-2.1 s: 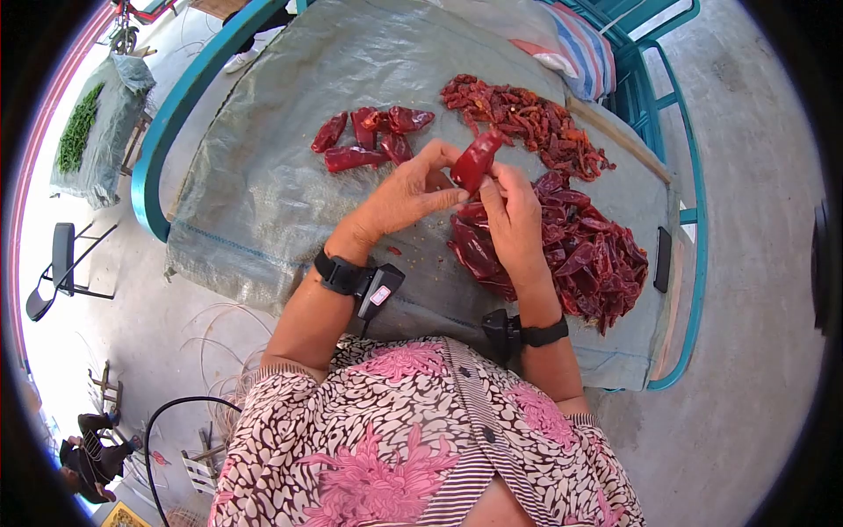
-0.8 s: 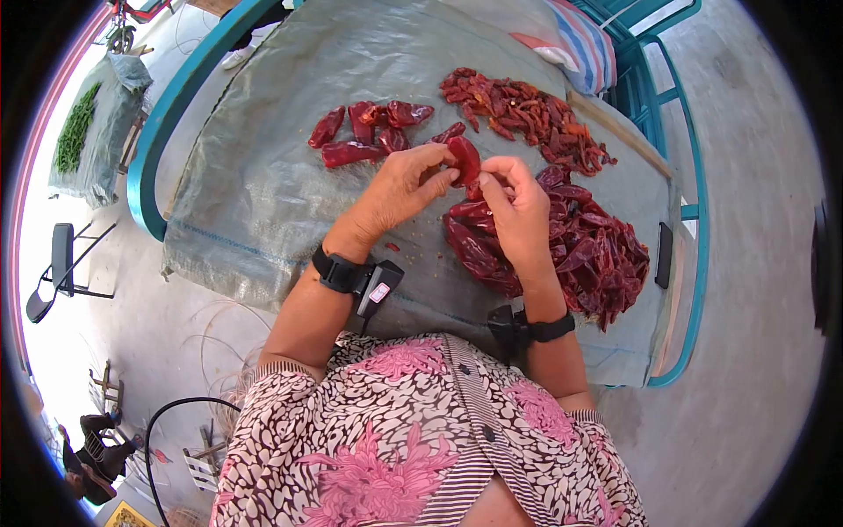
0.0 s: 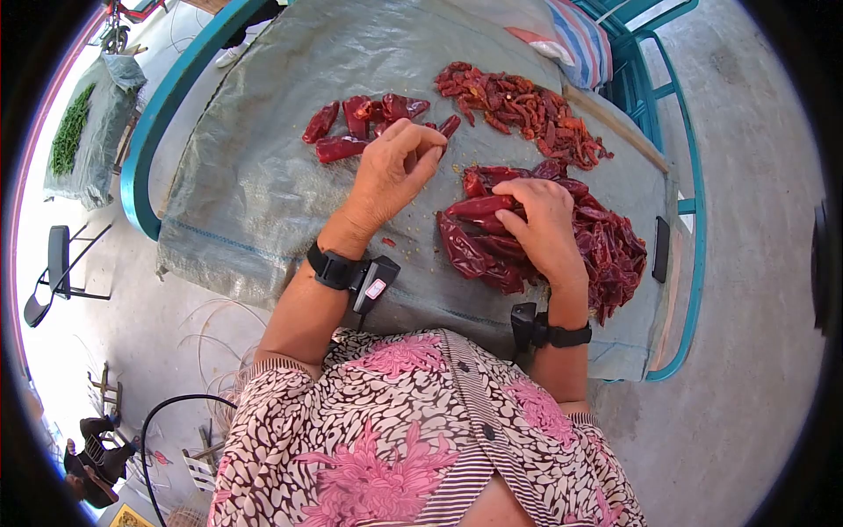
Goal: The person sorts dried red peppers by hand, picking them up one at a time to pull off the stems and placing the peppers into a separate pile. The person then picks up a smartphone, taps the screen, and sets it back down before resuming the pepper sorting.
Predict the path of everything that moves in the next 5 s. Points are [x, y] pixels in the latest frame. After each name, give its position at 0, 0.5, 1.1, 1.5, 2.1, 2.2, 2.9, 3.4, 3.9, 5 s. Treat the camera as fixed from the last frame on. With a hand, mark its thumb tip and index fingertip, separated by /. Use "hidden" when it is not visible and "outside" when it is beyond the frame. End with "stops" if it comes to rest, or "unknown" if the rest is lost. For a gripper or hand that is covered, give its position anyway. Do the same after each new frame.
dried red pepper: [481, 206] [465, 162] [444, 125] [425, 94] stops
dried red pepper: [490, 177] [484, 181] [477, 187] [462, 175] [431, 118] [423, 120] hidden hidden hidden hidden
dried red pepper: hidden hidden hidden hidden [473, 178] [473, 180] [483, 157] [455, 152] hidden hidden
dried red pepper: hidden hidden hidden [472, 227] [472, 227] [472, 227] [472, 227] [490, 218] [500, 182] [459, 178]
left hand: [433, 153]/[438, 141] [453, 182]/[464, 157] [426, 133]/[419, 108] [459, 185]/[468, 156] [412, 127]/[411, 109] [412, 125]/[411, 110] [458, 171]/[460, 141] [435, 151]/[434, 132] [453, 174]/[458, 152] [447, 167]/[447, 146]
right hand: [504, 212]/[502, 189] [465, 187]/[472, 162] [478, 204]/[482, 176] [471, 190]/[478, 173] [480, 193]/[474, 165] [480, 192]/[472, 168] [497, 176]/[503, 160] [487, 227]/[484, 209] [498, 189]/[502, 171] [503, 201]/[509, 175]

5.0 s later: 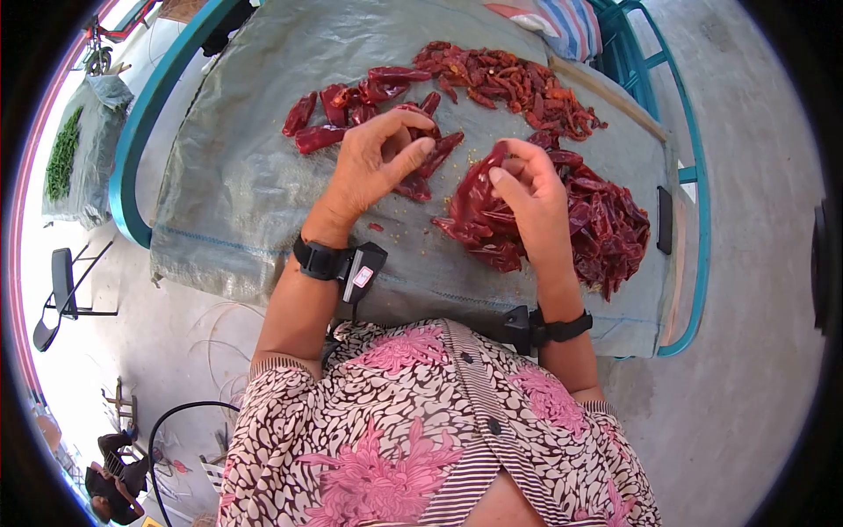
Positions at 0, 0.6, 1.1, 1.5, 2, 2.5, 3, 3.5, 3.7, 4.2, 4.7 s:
dried red pepper: [482, 178] [453, 128] [456, 133] [456, 133] [456, 133] [456, 133] [456, 133] hidden hidden hidden hidden
dried red pepper: hidden [475, 180] [480, 153] [468, 161] [455, 164] [455, 164] hidden hidden hidden hidden hidden
dried red pepper: [460, 231] [460, 231] [460, 231] [460, 231] [459, 225] [486, 187] [446, 175] [441, 182] stops
dried red pepper: hidden hidden hidden hidden hidden hidden [514, 164] [461, 142] [456, 144] [450, 147] hidden
left hand: [428, 145]/[427, 123] [427, 144]/[430, 109] [437, 158]/[444, 126] [452, 171]/[458, 152] [441, 152]/[435, 134] [458, 189]/[466, 159] [432, 162]/[456, 149] [441, 140]/[444, 130] [443, 150]/[444, 131] [429, 134]/[428, 123] [453, 162]/[456, 142]
right hand: [490, 174]/[495, 147] [472, 195]/[480, 164] [490, 172]/[498, 133] [468, 168]/[466, 138] [468, 236]/[461, 208] [490, 174]/[501, 162] [504, 163]/[503, 161] [514, 166]/[524, 142] [537, 167]/[544, 140] [509, 174]/[519, 141] [534, 144]/[536, 127]

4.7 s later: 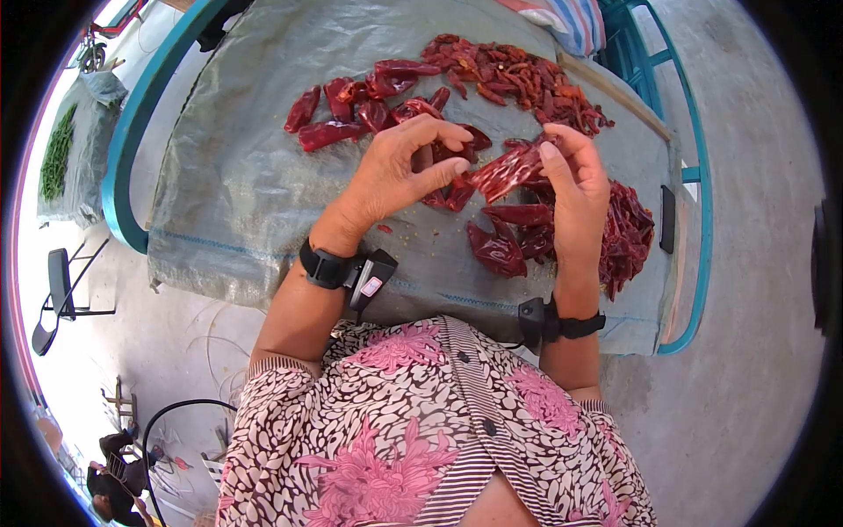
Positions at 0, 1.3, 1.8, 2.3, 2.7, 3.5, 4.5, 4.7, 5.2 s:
dried red pepper: [510, 170] [454, 120] [456, 113] [456, 113] [456, 113] [456, 113] hidden hidden hidden
dried red pepper: hidden [556, 149] [494, 128] stops
dried red pepper: hidden hidden [526, 169] [522, 166] [491, 145] [454, 140] hidden hidden hidden
dried red pepper: hidden hidden hidden hidden [551, 147] [526, 141] [464, 158] hidden hidden
dried red pepper: hidden hidden hidden hidden hidden hidden [519, 186] [515, 188] [449, 130]
left hand: [461, 163]/[464, 142] [428, 120]/[433, 107] [433, 126]/[439, 116] [505, 179]/[531, 148] [474, 165]/[474, 130] [438, 156]/[419, 104] [434, 162]/[444, 142] [482, 196]/[494, 167] [427, 134]/[429, 101]
right hand: [544, 146]/[546, 128] [576, 152]/[577, 134] [534, 176]/[540, 151] [530, 179]/[527, 159] [561, 170]/[559, 145] [543, 157]/[541, 136] [505, 201]/[508, 175] [497, 204]/[503, 176] [604, 178]/[574, 185]

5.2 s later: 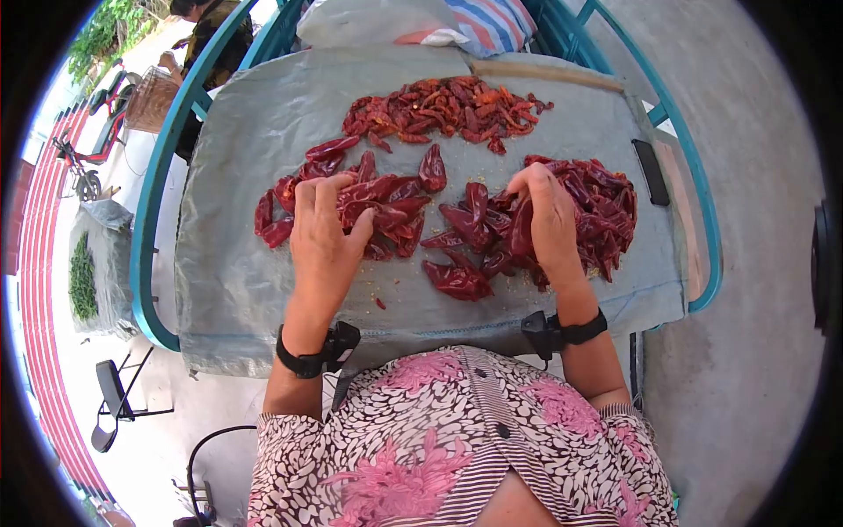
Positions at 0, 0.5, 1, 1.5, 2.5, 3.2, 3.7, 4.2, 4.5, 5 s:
dried red pepper: [522, 224] [418, 180] [416, 184] [413, 188] [413, 188] hidden hidden hidden hidden hidden
dried red pepper: hidden hidden [476, 188] [363, 178] hidden [342, 193] stops
dried red pepper: hidden hidden hidden [495, 232] [375, 194] [373, 202] stops
dried red pepper: hidden hidden hidden [460, 227] [464, 218] [438, 198] stops
dried red pepper: hidden hidden hidden [436, 242] [436, 242] [459, 236] [443, 230] [427, 223] hidden hidden
dried red pepper: [456, 281] [456, 281] [456, 281] [456, 281] [456, 281] [456, 281] [451, 284] [454, 287] [454, 278] [427, 261]
dried red pepper: hidden hidden hidden hidden hidden hidden hidden [494, 212] [440, 226] [440, 226]
left hand: [358, 201]/[345, 176] [409, 205]/[402, 181] [438, 222]/[431, 172] [360, 202]/[347, 168] [368, 203]/[358, 166] [430, 241]/[440, 223] [433, 258]/[445, 244] [442, 298]/[458, 268] [450, 292]/[458, 266] [425, 251]/[422, 225]
right hand: [532, 168]/[514, 186] [497, 188]/[483, 173] [477, 200]/[478, 176] [495, 240]/[489, 215] [481, 243]/[483, 211] [473, 245]/[465, 217] [474, 234]/[480, 203] [493, 223]/[495, 200] [492, 228]/[489, 206] [499, 275]/[485, 253]

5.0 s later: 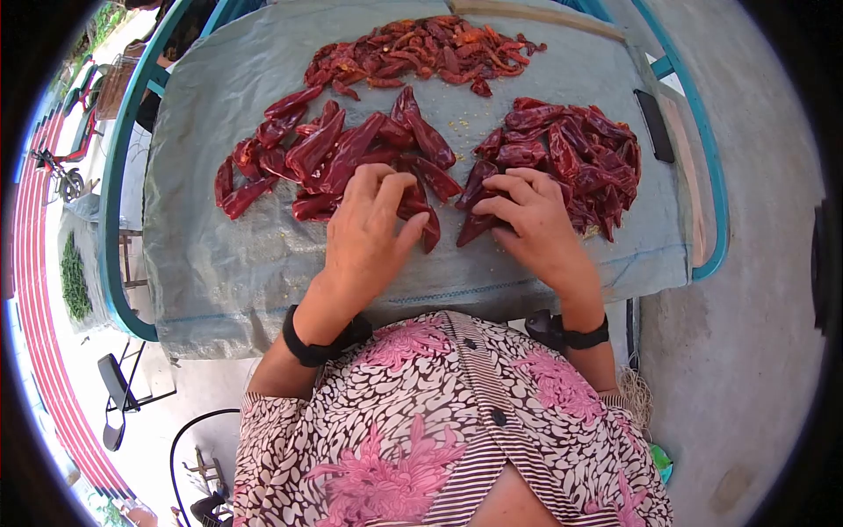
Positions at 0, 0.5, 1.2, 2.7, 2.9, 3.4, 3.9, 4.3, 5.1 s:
dried red pepper: [477, 224] [489, 185] [441, 173] hidden hidden hidden hidden hidden hidden
dried red pepper: hidden hidden [494, 170] [481, 173] [436, 163] hidden hidden hidden hidden
dried red pepper: hidden hidden [500, 224] [500, 224] [503, 221] [472, 201] [452, 182] hidden hidden
dried red pepper: hidden hidden hidden hidden hidden [527, 207] [535, 194] [481, 187] [406, 124]
dried red pepper: hidden hidden hidden hidden hidden hidden hidden [544, 210] [493, 190]
left hand: [416, 205]/[411, 175] [477, 209]/[483, 170] [420, 193]/[427, 154] [464, 204]/[467, 154] [424, 179]/[421, 133] [460, 198]/[468, 172] [451, 197]/[460, 164] [463, 216]/[470, 164] [465, 204]/[479, 165]
right hand: [500, 230]/[484, 205] [488, 209]/[482, 188] [496, 183]/[491, 165] [516, 214]/[517, 191] [517, 233]/[509, 206] [527, 213]/[537, 182] [530, 215]/[542, 186] [528, 191]/[542, 154] [514, 196]/[502, 176]

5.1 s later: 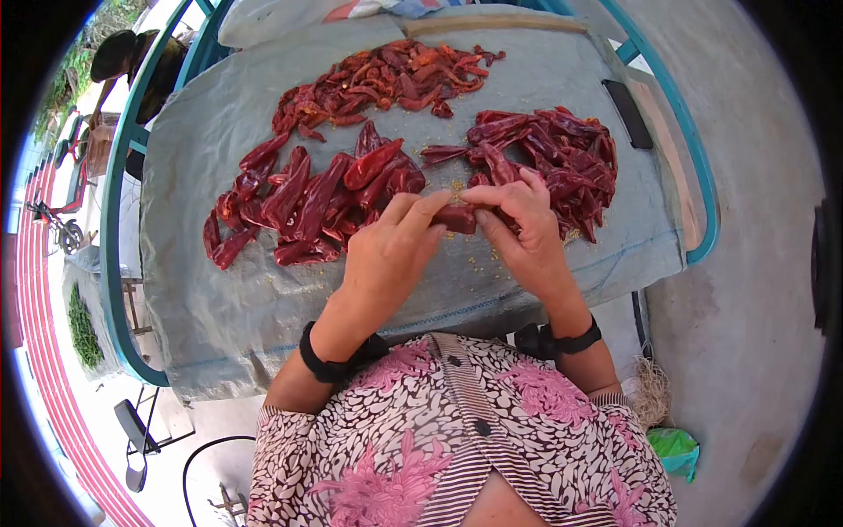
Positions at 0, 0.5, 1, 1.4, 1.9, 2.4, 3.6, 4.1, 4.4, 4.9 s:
dried red pepper: [454, 217] [451, 246] [447, 242] stops
dried red pepper: [499, 165] [481, 171] [451, 188] [396, 168] [396, 167] hidden hidden hidden hidden hidden
dried red pepper: hidden hidden hidden [472, 187] [470, 190] [435, 165] stops
dried red pepper: hidden hidden hidden hidden hidden [461, 221] [434, 213] hidden hidden hidden
dried red pepper: hidden hidden hidden hidden hidden hidden hidden [467, 161] [449, 205] [445, 190]
left hand: [436, 233]/[442, 193] [438, 253]/[444, 226] [458, 237]/[455, 184] [403, 210]/[403, 169] [432, 228]/[441, 196] [438, 233]/[440, 212] [430, 230]/[432, 201] [439, 223]/[426, 170] [429, 222]/[433, 198] [431, 222]/[433, 191]
right hand: [482, 217]/[466, 200] [483, 210]/[472, 191] [467, 242]/[459, 199] [487, 208]/[481, 179] [486, 196]/[478, 172] [479, 197]/[472, 170] [461, 155]/[445, 127] [469, 173]/[458, 151] [487, 191]/[480, 165] [492, 163]/[489, 145]

